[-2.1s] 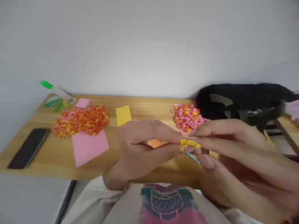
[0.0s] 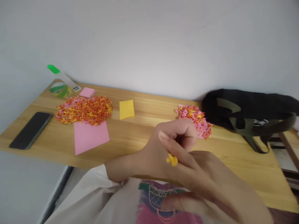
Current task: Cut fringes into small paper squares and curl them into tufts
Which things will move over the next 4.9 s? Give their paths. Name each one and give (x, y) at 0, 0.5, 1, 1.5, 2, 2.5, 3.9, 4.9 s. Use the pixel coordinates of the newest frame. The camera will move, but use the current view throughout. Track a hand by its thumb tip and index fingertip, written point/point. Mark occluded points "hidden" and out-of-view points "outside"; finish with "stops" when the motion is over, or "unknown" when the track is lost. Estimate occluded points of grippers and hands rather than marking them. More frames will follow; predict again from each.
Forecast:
orange paper square: (161, 142) (161, 142) (161, 142) (160, 141) (160, 136) (177, 139) (170, 143) (171, 146)
blue-handled thread snips: (195, 161) (195, 161) (195, 161) (186, 151) (188, 147) (196, 133) (175, 148) (185, 136)
right hand: (162, 193)/(149, 140) (178, 181)/(189, 121) (229, 160)/(232, 123) (189, 155)/(184, 142) (183, 150)/(183, 150) (189, 133)/(185, 137) (178, 151)/(174, 156) (178, 140)/(178, 144)

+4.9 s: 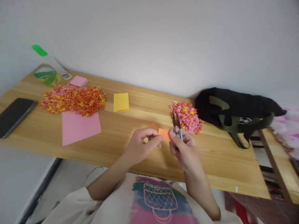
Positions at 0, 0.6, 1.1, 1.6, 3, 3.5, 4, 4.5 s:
orange paper square: (164, 134) (156, 123) (159, 131) (152, 133) (158, 139) (164, 139) (157, 132) (157, 133)
blue-handled thread snips: (178, 126) (170, 136) (169, 137) (165, 143) (170, 137) (178, 133) (167, 143) (167, 140)
left hand: (161, 137)/(159, 148) (153, 125)/(155, 133) (160, 136)/(156, 147) (155, 138)/(146, 147) (161, 145)/(154, 152) (162, 139)/(160, 149) (155, 131)/(152, 139) (156, 133)/(153, 142)
right hand: (170, 130)/(170, 136) (171, 136)/(164, 143) (169, 137)/(163, 146) (167, 146)/(163, 155) (171, 140)/(167, 149) (168, 137)/(171, 144) (170, 145)/(163, 153) (168, 143)/(164, 153)

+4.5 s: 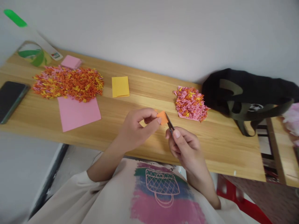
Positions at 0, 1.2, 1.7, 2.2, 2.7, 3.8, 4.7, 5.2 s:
orange paper square: (162, 118) (160, 116) (160, 116) (161, 116) (161, 116) (161, 116) (169, 121) (167, 125)
blue-handled thread snips: (171, 126) (169, 128) (168, 128) (169, 128) (168, 126) (167, 128) (182, 120) (180, 120)
left hand: (160, 118)/(155, 129) (158, 117)/(155, 127) (158, 117)/(155, 127) (159, 117)/(155, 129) (159, 117)/(154, 129) (159, 118)/(155, 129) (164, 126)/(163, 135) (163, 123)/(160, 130)
right hand: (173, 129)/(167, 139) (173, 132)/(167, 141) (172, 132)/(165, 141) (172, 132)/(166, 141) (171, 132)/(166, 142) (169, 133)/(165, 143) (170, 125)/(168, 127) (168, 126)/(167, 132)

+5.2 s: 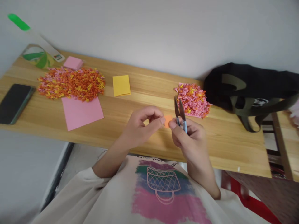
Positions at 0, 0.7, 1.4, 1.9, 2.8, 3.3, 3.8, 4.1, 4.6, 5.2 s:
orange paper square: (168, 121) (163, 113) (162, 113) (162, 112) (161, 117) (199, 124) (215, 119) (223, 123) (225, 130) (226, 129)
blue-handled thread snips: (181, 116) (171, 126) (173, 126) (173, 126) (171, 124) (182, 131) stops
left hand: (164, 119)/(161, 126) (157, 110)/(158, 120) (156, 111)/(156, 120) (156, 110)/(156, 120) (156, 114)/(155, 122) (203, 146)/(192, 140) (239, 167)/(206, 138) (255, 160)/(222, 141) (246, 159)/(222, 147) (243, 145)/(227, 147)
right hand: (169, 122)/(169, 128) (175, 124)/(167, 141) (175, 125)/(168, 141) (175, 124)/(168, 141) (176, 124)/(174, 119) (207, 105)/(202, 121) (222, 104)/(221, 122) (222, 108)/(228, 125) (236, 119)/(239, 136) unknown

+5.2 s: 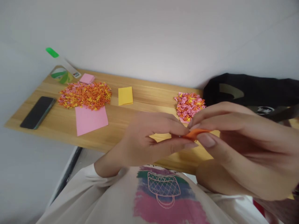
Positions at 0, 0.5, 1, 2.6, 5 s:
orange paper square: (195, 134) (193, 134) (191, 135) (146, 154) (157, 140)
left hand: (207, 148)/(199, 150) (203, 151)/(199, 155) (200, 149)/(199, 150) (149, 155)/(146, 161) (159, 143)/(155, 152)
right hand: (195, 132)/(195, 140) (192, 131)/(187, 137) (193, 131)/(187, 135) unknown

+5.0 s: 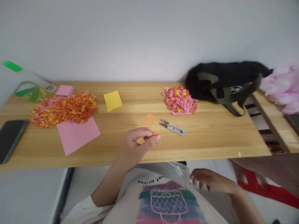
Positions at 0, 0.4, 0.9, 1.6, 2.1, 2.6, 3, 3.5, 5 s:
orange paper square: (156, 134) (191, 114) (198, 105) (192, 107) (192, 105) (192, 105) (193, 103) (192, 104) (192, 107)
left hand: (159, 136)/(157, 146) (201, 117)/(186, 130) (208, 121)/(199, 122) (209, 112)/(192, 120) (201, 106)/(189, 121) (200, 104)/(183, 125) (201, 104)/(185, 125) (203, 106)/(189, 123) (214, 115)/(192, 121)
right hand: (206, 181)/(199, 185) (208, 108)/(197, 107) (201, 96)/(204, 103) (198, 103)/(201, 104) (197, 101)/(199, 102) (197, 102)/(199, 101) (198, 101)/(200, 99) (199, 101)/(200, 100) (199, 102)/(198, 103)

